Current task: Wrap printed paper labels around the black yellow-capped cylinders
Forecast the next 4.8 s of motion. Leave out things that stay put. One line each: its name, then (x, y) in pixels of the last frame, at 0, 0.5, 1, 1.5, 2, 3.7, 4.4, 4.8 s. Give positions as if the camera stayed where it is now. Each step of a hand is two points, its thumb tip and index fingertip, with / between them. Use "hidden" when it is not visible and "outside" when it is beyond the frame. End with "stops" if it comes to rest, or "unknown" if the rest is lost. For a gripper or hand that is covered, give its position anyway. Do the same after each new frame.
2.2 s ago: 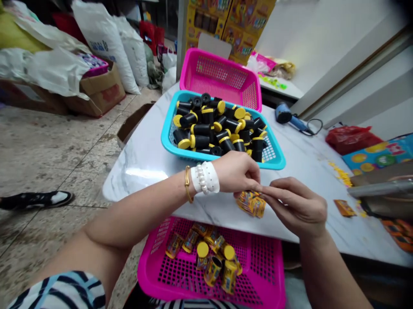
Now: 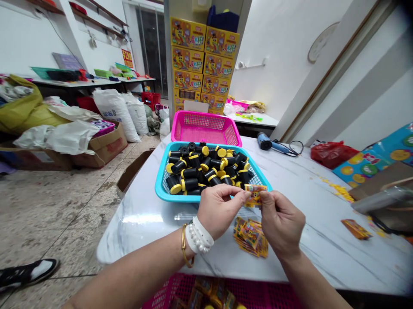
printed yellow label sleeve: (255, 195) (249, 202) (253, 197) (255, 198) (234, 177) (238, 167) (234, 177) (234, 176)
black yellow-capped cylinder: hidden hidden hidden hidden hidden (250, 170) (239, 179) (238, 178)
left hand: (250, 193)/(249, 200) (249, 199)/(244, 212) (252, 201)/(249, 207) (253, 199)/(253, 202) (235, 176)/(235, 177) (235, 168)/(225, 162) (250, 185)/(242, 179) (244, 181)/(239, 176)
right hand: (261, 193)/(261, 210) (249, 204)/(247, 204) (257, 200)/(257, 207) (260, 198)/(257, 206) (243, 171)/(245, 170) (245, 177)/(251, 164) (241, 189)/(236, 174) (243, 187)/(244, 176)

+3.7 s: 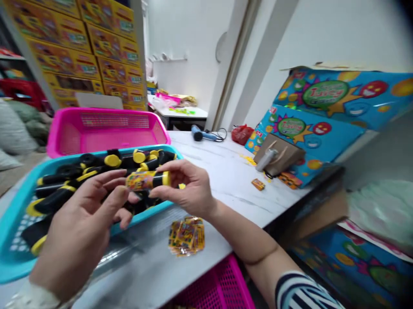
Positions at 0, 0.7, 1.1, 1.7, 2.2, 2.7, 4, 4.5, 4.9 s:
printed yellow label sleeve: (139, 180) (132, 197) (135, 195) (140, 210) (133, 214) (152, 248) hidden hidden hidden
black yellow-capped cylinder: (157, 179) (140, 197) (141, 195) (142, 210) (136, 215) (153, 254) hidden hidden hidden
left hand: (133, 184)/(129, 178) (153, 200)/(151, 193) (142, 199)/(144, 191) (132, 191)/(139, 204) (132, 194)/(141, 212) (157, 266)/(158, 250) unknown
right hand: (142, 193)/(156, 172) (143, 209)/(132, 193) (152, 203)/(148, 189) (150, 213)/(144, 199) (142, 220)/(134, 215) (159, 247)/(156, 247) unknown

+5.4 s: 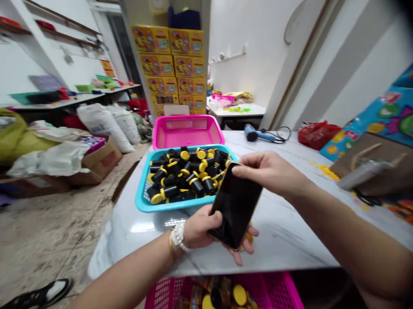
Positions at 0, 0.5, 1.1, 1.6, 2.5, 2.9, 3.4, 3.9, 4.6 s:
black smartphone: (235, 204) (196, 183) (205, 184) (206, 180) (185, 167) stops
left hand: (219, 213)/(250, 216) (179, 179)/(215, 192) (177, 180)/(224, 185) (178, 178)/(221, 177) (157, 165)/(192, 158) (161, 166)/(195, 159) (162, 167)/(197, 158) stops
right hand: (234, 170)/(238, 179) (202, 172)/(191, 161) (217, 170)/(196, 166) (222, 170)/(196, 167) (209, 168)/(197, 169) (207, 172)/(198, 172) (205, 169)/(203, 173) (208, 169)/(206, 172) (204, 170)/(204, 175)

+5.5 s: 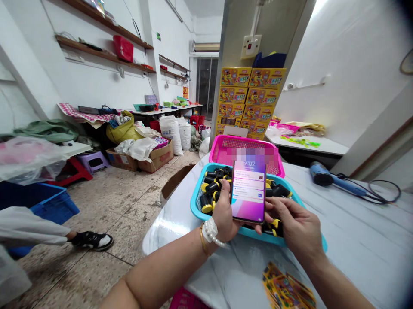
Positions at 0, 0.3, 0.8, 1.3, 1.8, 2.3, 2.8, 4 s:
black smartphone: (248, 189) (249, 189) (249, 189) (249, 188) (250, 188) (261, 193) (279, 213) (317, 261)
left hand: (223, 178)/(263, 184) (223, 178)/(257, 182) (224, 179)/(254, 180) (224, 179)/(258, 181) (226, 179)/(264, 186) (233, 183)/(274, 199) (241, 192)/(298, 232) (273, 221)/(326, 274)
right hand: (272, 201)/(267, 201) (264, 221)/(261, 209) (252, 234)/(247, 217) (275, 218)/(276, 191) (281, 229)/(270, 206) (271, 227)/(272, 197) (311, 196)/(309, 180) (368, 247)/(358, 246)

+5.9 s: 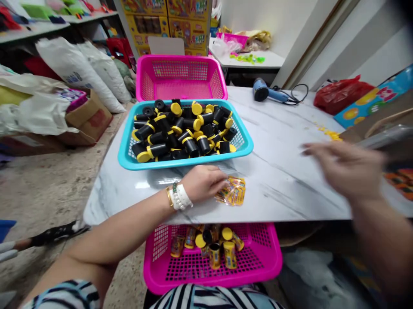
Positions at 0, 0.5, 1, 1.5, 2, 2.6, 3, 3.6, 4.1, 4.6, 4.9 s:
printed yellow label sleeve: hidden hidden (217, 195) (200, 222) (192, 218) (198, 209) (197, 213) (174, 223) (174, 220) (160, 228) (164, 224)
left hand: (229, 183)/(230, 182) (204, 217)/(204, 211) (202, 218)/(203, 208) (194, 222)/(196, 229) (190, 217)/(194, 210) (194, 202)/(195, 209) (175, 242)/(183, 245) (162, 229)/(169, 220) (164, 228)/(172, 224) (152, 228)/(164, 222) (156, 228)/(161, 226)
right hand: (281, 159)/(276, 158) (222, 190)/(219, 191) (221, 191)/(220, 191) (199, 214)/(197, 204) (189, 212)/(203, 222) (197, 201)/(199, 202) (198, 207)/(205, 221) (181, 226)/(183, 235) (177, 227)/(181, 237) (197, 150)/(201, 142) (203, 148)/(206, 140)

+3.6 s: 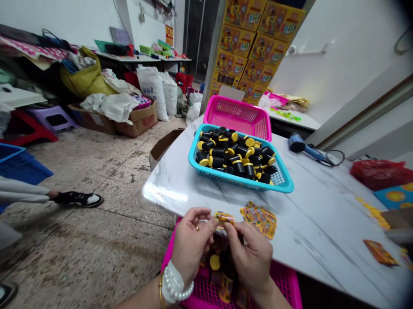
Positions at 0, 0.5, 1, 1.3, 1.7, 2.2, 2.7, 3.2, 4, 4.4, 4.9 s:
printed yellow label sleeve: (223, 219) (224, 216) (215, 216) (222, 213) (231, 208) (233, 210) (234, 210) (216, 222) (218, 252) (221, 267) (229, 269)
black yellow-capped cylinder: hidden hidden hidden (259, 167) (258, 213) (254, 212) (248, 216) (229, 224) (224, 253) (224, 268) (230, 271)
left hand: (220, 217)/(214, 216) (219, 218)/(221, 219) (217, 212)/(214, 215) (221, 213)/(213, 216) (230, 206)/(222, 205) (233, 209)/(227, 210) (231, 205)/(228, 212) (235, 221)/(230, 219) (229, 250)/(226, 245) (229, 265)/(229, 264) (231, 252)/(226, 267)
right hand: (230, 223)/(227, 233) (226, 223)/(225, 234) (251, 169)/(254, 164) (252, 170)/(256, 164) (259, 218)/(259, 200) (250, 218)/(256, 204) (244, 223)/(251, 210) (233, 234)/(233, 212) (233, 263)/(231, 246) (229, 281)/(226, 256) (232, 276)/(230, 267)

